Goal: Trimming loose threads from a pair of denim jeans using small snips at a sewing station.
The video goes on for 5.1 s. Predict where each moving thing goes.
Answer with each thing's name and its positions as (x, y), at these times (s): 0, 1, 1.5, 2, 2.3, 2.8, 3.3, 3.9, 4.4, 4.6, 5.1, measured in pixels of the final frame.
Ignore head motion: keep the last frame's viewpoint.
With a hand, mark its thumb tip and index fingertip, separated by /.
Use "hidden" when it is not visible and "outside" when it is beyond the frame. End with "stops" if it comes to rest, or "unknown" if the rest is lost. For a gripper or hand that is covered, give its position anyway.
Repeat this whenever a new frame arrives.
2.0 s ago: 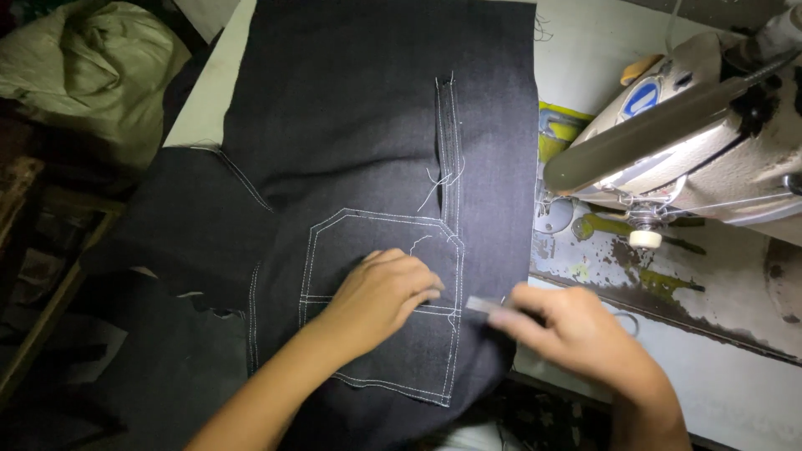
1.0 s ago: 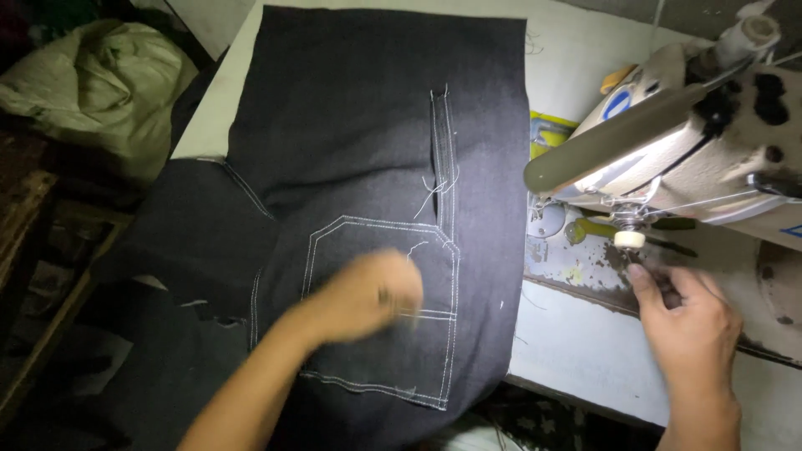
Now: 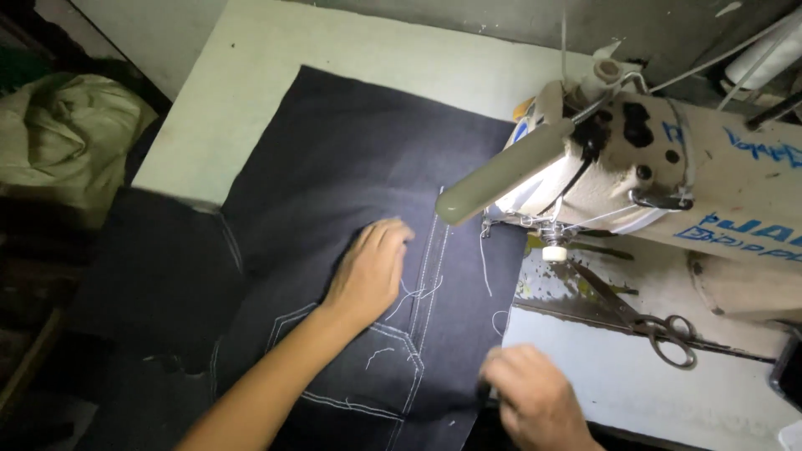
dark denim jeans: (332, 276) (309, 291) (317, 283) (320, 286) (319, 288) (322, 288) (325, 288) (325, 286) (325, 288) (326, 287) (326, 260)
left hand: (397, 258)/(412, 241) (405, 353)/(419, 341) (389, 292)/(394, 310) (426, 330)/(424, 327) (425, 311)/(430, 277) (432, 314)/(429, 307) (434, 310)/(424, 311) (406, 291)/(415, 278) (428, 307)/(420, 308) (428, 309)/(446, 302) (425, 273)/(438, 269)
right hand: (516, 391)/(488, 384) (435, 258)/(448, 213) (443, 263)/(447, 216) (444, 280)/(471, 223) (469, 318)/(466, 317) (479, 322)/(484, 289) (625, 289)/(635, 276) (513, 318)/(514, 313) (512, 318)/(515, 313) (517, 320)/(517, 315) (510, 292)/(492, 271)

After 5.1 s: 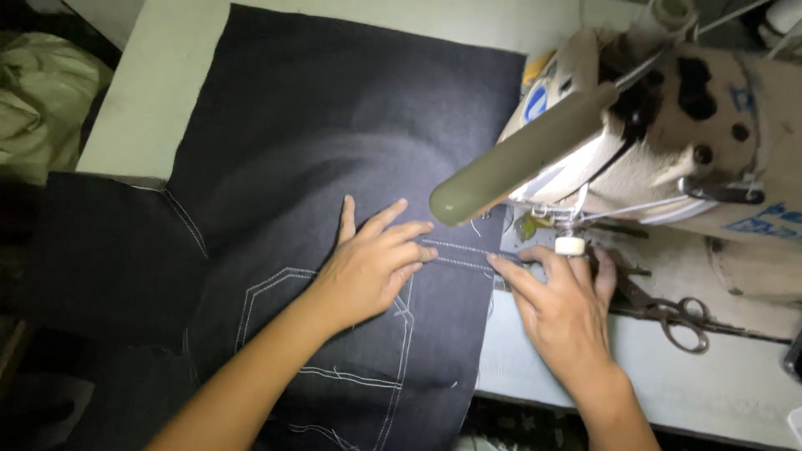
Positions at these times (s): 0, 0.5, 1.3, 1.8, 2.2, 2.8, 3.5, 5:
dark denim jeans: (301, 257) (305, 212) (281, 226) (297, 214) (288, 231) (257, 227) (292, 216) (298, 212)
left hand: (416, 267)/(431, 261) (419, 221)/(423, 219) (321, 238)/(300, 187) (486, 223)/(476, 211) (552, 231)/(532, 227) (367, 189)/(381, 179) (399, 217)/(427, 227) (392, 213)/(431, 217)
right hand: (512, 285)/(492, 262) (502, 214)/(506, 212) (498, 222)/(511, 225) (552, 231)/(554, 230) (536, 199)/(555, 194) (533, 241)/(524, 232) (520, 244)/(503, 247) (793, 350)/(786, 316)

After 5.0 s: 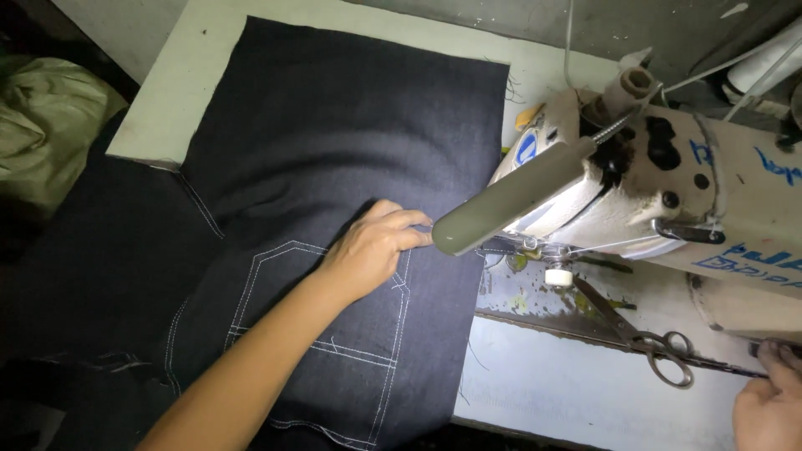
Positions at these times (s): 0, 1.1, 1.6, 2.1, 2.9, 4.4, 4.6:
dark denim jeans: (307, 234) (299, 237) (271, 263) (236, 307) stops
metal scissors: (637, 338) (637, 338) (637, 338) (637, 338) (528, 401) (450, 370) (449, 371)
left hand: (395, 238)/(432, 243) (385, 195)/(402, 168) (379, 220)/(377, 182) (378, 266)/(389, 241) (422, 266)/(432, 261) (400, 234)/(393, 226) (400, 233)/(394, 224)

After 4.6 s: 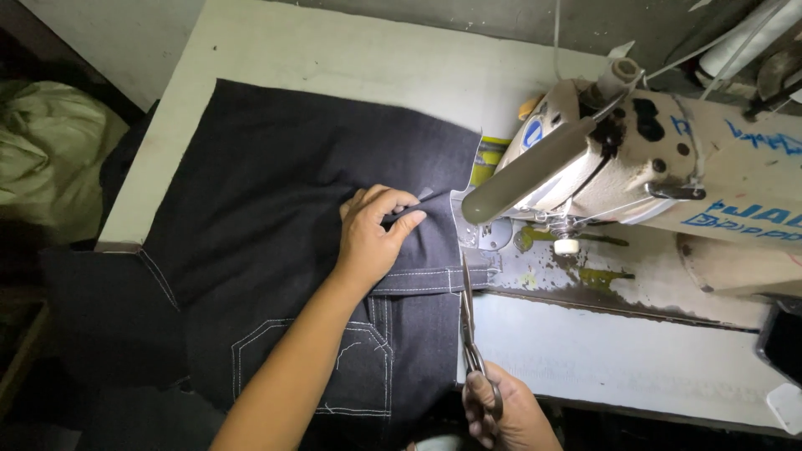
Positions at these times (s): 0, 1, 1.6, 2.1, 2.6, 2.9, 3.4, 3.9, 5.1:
dark denim jeans: (282, 294) (276, 303) (275, 304) (234, 332) (240, 327) (267, 319) (283, 316) (278, 313) (259, 323)
metal scissors: (471, 345) (655, 338) (548, 334) (427, 349) (453, 333) (424, 350) (460, 286) (442, 295) (452, 331)
left hand: (422, 216)/(415, 209) (395, 228)/(412, 198) (447, 383)/(452, 327) (214, 324)/(252, 295) (228, 331)/(250, 303) (271, 330)/(300, 304) (285, 340)/(316, 314) (275, 319)/(299, 308) (223, 270)/(257, 225)
right hand: (470, 367)/(466, 395) (564, 377)/(564, 376) (541, 387)/(571, 398) (434, 410)/(462, 403) (442, 386)/(466, 385) (441, 377)/(443, 373) (446, 363)/(483, 363) (441, 356)/(468, 359) (451, 376)/(466, 373)

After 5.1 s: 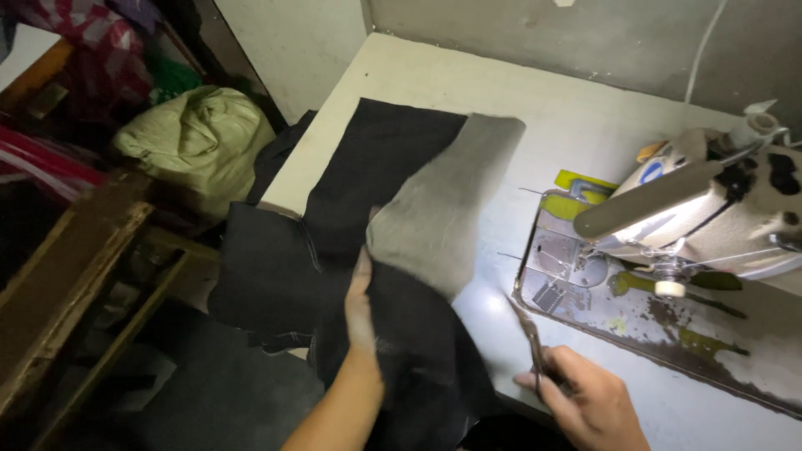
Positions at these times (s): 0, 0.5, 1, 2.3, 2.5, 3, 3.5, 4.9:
dark denim jeans: (382, 282) (440, 260) (407, 266) (400, 256) (406, 252) (434, 280) (436, 286) (434, 290)
metal scissors: (534, 341) (572, 365) (688, 386) (713, 324) (715, 331) (543, 374) (583, 376) (525, 334)
left hand: (370, 234)/(395, 208) (414, 183)/(367, 132) (486, 374)/(480, 296) (432, 325)/(440, 275) (434, 292)/(435, 298) (405, 262)/(405, 268) (433, 338)/(406, 346) (448, 275)/(444, 277)
right hand: (526, 382)/(541, 383) (631, 390)/(639, 360) (744, 440)/(760, 448) (706, 336)/(729, 344) (718, 340)/(729, 337) (496, 371)/(517, 380) (527, 377)/(564, 373) (480, 322)/(504, 335)

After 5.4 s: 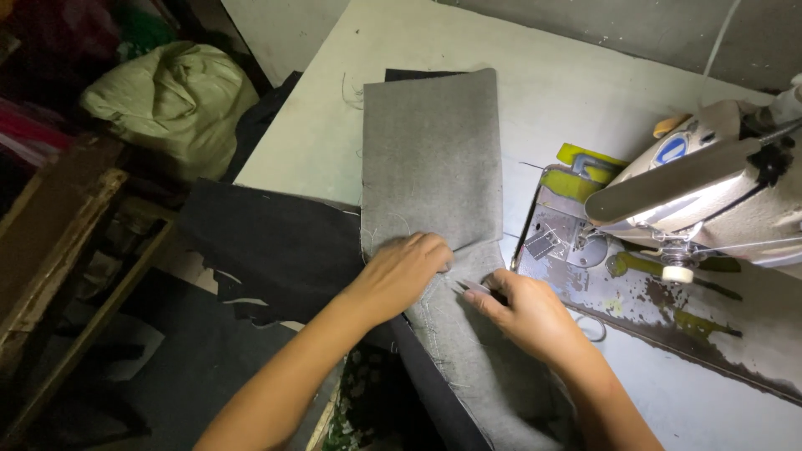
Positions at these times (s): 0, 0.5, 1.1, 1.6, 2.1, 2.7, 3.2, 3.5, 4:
dark denim jeans: (432, 282) (431, 281) (421, 266) (415, 278) (414, 284) stops
metal scissors: (516, 311) (513, 340) (515, 321) (509, 323) (508, 324) (511, 321) (564, 401) (508, 366) (529, 360)
left hand: (443, 264)/(437, 272) (430, 274)/(443, 273) (431, 307)/(434, 311) (391, 327)/(414, 332) (384, 278)/(387, 279) (335, 288)/(342, 288) (425, 371)/(423, 347) (423, 374)/(420, 346) (423, 377)/(419, 346)
right hand: (471, 297)/(487, 298) (458, 349)/(470, 352) (461, 308)/(496, 324) (461, 311)/(502, 324) (466, 311)/(485, 319) (468, 305)/(486, 316) (507, 399)/(528, 398) (445, 368)/(474, 366) (475, 338)/(494, 350)

